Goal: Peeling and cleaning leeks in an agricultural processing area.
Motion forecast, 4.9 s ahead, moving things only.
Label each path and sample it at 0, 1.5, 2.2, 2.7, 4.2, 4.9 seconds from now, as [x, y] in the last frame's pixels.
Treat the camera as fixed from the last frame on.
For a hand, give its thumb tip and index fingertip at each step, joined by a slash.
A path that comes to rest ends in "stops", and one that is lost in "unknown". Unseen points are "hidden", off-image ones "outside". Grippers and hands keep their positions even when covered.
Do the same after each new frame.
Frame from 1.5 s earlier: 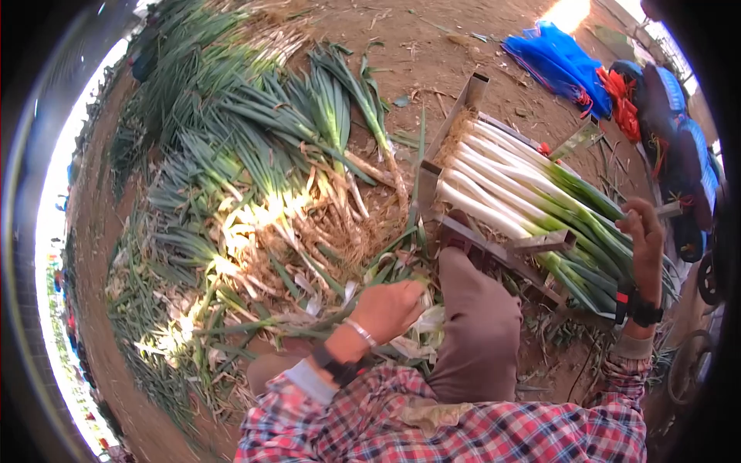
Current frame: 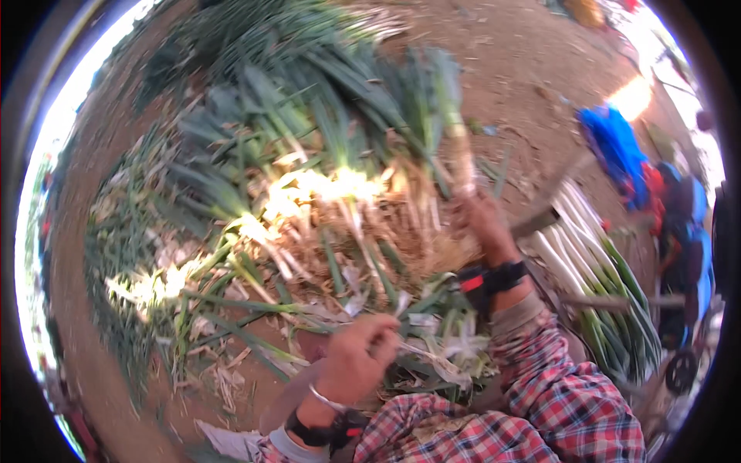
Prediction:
long leek with green leaves: [455, 125] outside outside outside outside outside
left hand: [391, 336]/[386, 323] outside/[224, 453] [223, 449]/[261, 413] [190, 415]/[186, 382] outside outside/[152, 438]
right hand: [455, 187]/[452, 192] outside/[410, 455] outside outside outside [468, 426]/[438, 439]

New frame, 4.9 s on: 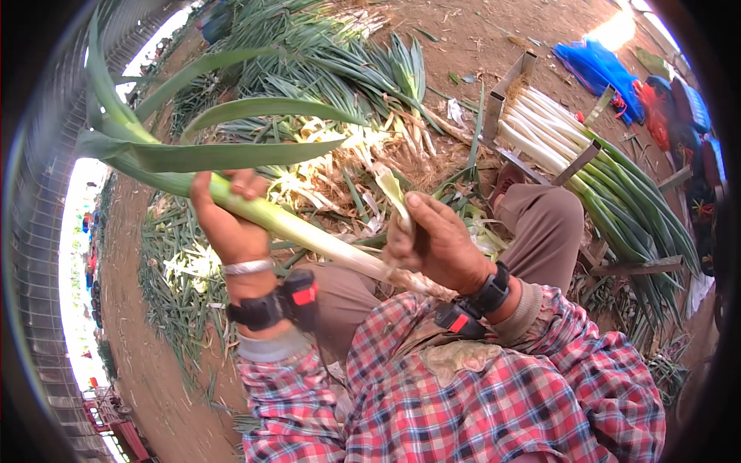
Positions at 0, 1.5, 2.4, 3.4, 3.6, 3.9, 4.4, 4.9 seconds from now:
long leek with green leaves: [269, 215] [206, 268] [183, 294] [209, 303] [212, 303] stops
left hand: [202, 170]/[219, 147] [130, 239]/[135, 230] [110, 291]/[116, 260] [131, 291]/[132, 276] [131, 290]/[132, 273] [133, 292]/[133, 273] [127, 299]/[125, 259] [133, 299]/[131, 251]
right hand: [418, 193]/[399, 211] [350, 299]/[353, 286] [398, 268]/[389, 245] [372, 289]/[370, 280] [373, 286]/[371, 277] [375, 290]/[373, 282] [367, 286]/[374, 282] [369, 276]/[375, 276]

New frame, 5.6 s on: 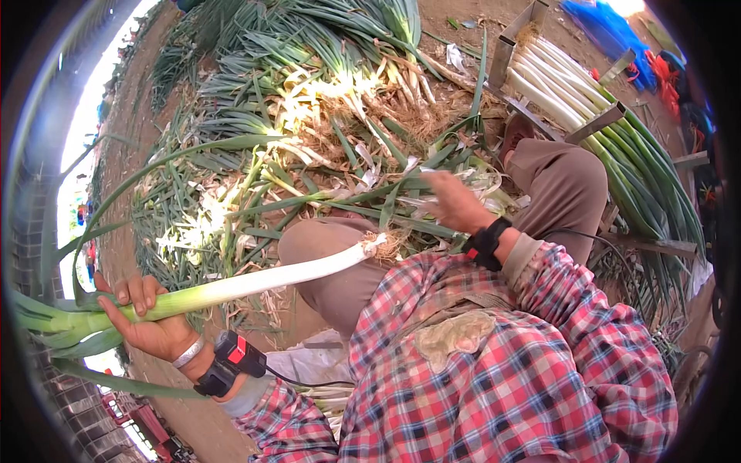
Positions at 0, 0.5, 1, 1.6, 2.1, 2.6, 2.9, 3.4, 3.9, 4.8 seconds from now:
long leek with green leaves: [188, 300] [197, 299] [194, 309] [197, 312] [202, 311] [205, 316] [205, 325] [206, 313] [223, 299] [215, 307]
left hand: [102, 303]/[100, 269] [111, 293]/[124, 302] [113, 301]/[127, 311] [118, 309]/[117, 295] [122, 311]/[132, 311] [121, 319]/[117, 300] [122, 335]/[113, 306] [129, 316]/[138, 315] [140, 324]/[136, 293] [141, 322]/[148, 315]
right hand: [426, 204]/[423, 182] [365, 248]/[364, 241] [389, 221]/[384, 215] [356, 259]/[358, 249] [373, 246]/[367, 234] [373, 228]/[373, 220] [391, 222]/[385, 208] [375, 254]/[369, 242] [378, 252]/[368, 241] [376, 239]/[373, 234]

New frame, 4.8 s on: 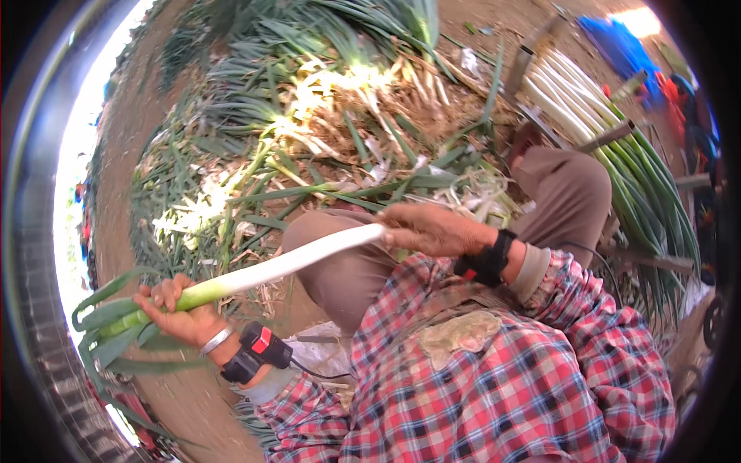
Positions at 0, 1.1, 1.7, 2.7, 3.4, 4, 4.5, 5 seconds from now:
long leek with green leaves: [220, 287] [438, 95] [420, 128] [357, 178] [356, 200] [346, 234] [361, 219] [321, 266]
long white leek skin strip: hidden hidden hidden hidden hidden hidden [450, 145] [508, 130]
left hand: [138, 297]/[146, 290] [394, 285]/[396, 240] [382, 233]/[356, 199] [340, 249]/[333, 227] [334, 260]/[321, 225] [307, 261]/[312, 238] [309, 261]/[318, 229] [282, 322]/[278, 293]
right hand: [392, 233]/[389, 227] [463, 62]/[437, 85] [389, 198]/[372, 182] [356, 236]/[345, 218] [387, 157]/[389, 149] [351, 215]/[357, 207] [460, 69]/[451, 78] [546, 64]/[548, 70]

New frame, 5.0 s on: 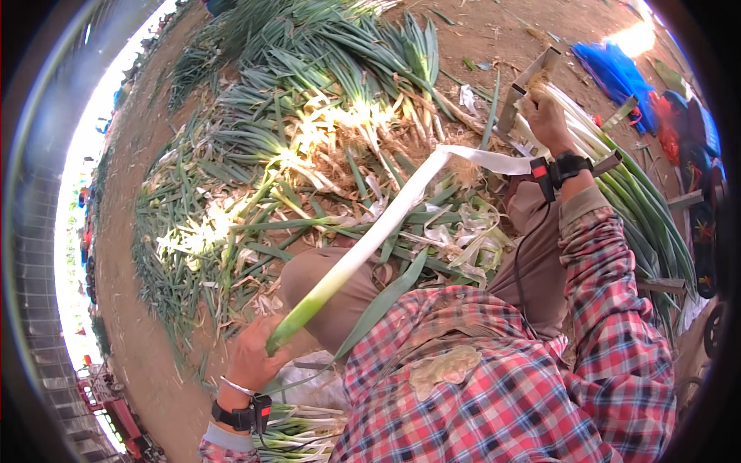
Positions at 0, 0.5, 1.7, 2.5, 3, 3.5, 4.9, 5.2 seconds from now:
long leek with green leaves: [318, 296] [293, 317] [338, 330] [320, 332] [310, 332] [253, 301] hidden [661, 138]
long white leek skin strip: [500, 163] [559, 180] stops
left hand: [280, 347]/[277, 319] [286, 376]/[278, 359] [323, 391]/[330, 382] [323, 399]/[321, 390] [307, 405]/[308, 387] [271, 362]/[265, 351] [581, 98]/[602, 68] [555, 128]/[566, 106]
right hand: [536, 96]/[538, 102] [431, 164]/[435, 158] [420, 216]/[416, 208] [464, 143]/[461, 113] [467, 107]/[468, 70] [480, 183]/[463, 145] unknown

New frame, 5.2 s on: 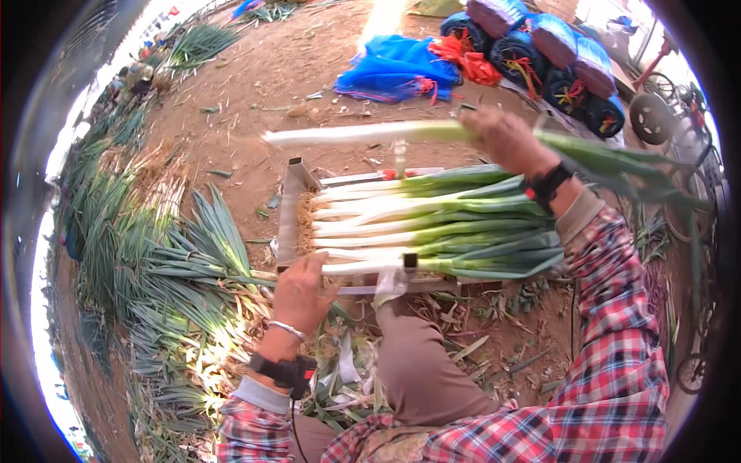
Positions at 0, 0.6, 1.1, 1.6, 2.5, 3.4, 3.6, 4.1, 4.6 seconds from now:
long leek with green leaves: [446, 131] [415, 178] [419, 178] [425, 176] [427, 171] [418, 182] [408, 173] [408, 173] hidden
long white leek skin strip: [390, 284] [390, 284] [390, 284] [390, 284] [390, 284] [390, 284] [390, 284] [399, 271] [261, 343]
left hand: [330, 288]/[323, 255] [352, 231]/[344, 205] [346, 217]/[335, 191] [346, 215]/[333, 191] [333, 202]/[330, 183] [336, 207]/[329, 187] [341, 203]/[335, 184] [305, 391]/[297, 374] [268, 401]/[254, 397]
right hand: [470, 134]/[465, 119] [438, 180]/[432, 167] [441, 178]/[438, 170] [446, 179]/[443, 166] [459, 176]/[448, 157] [446, 182]/[444, 169] [450, 171]/[450, 156] [418, 233]/[412, 229] [261, 349]/[253, 346]

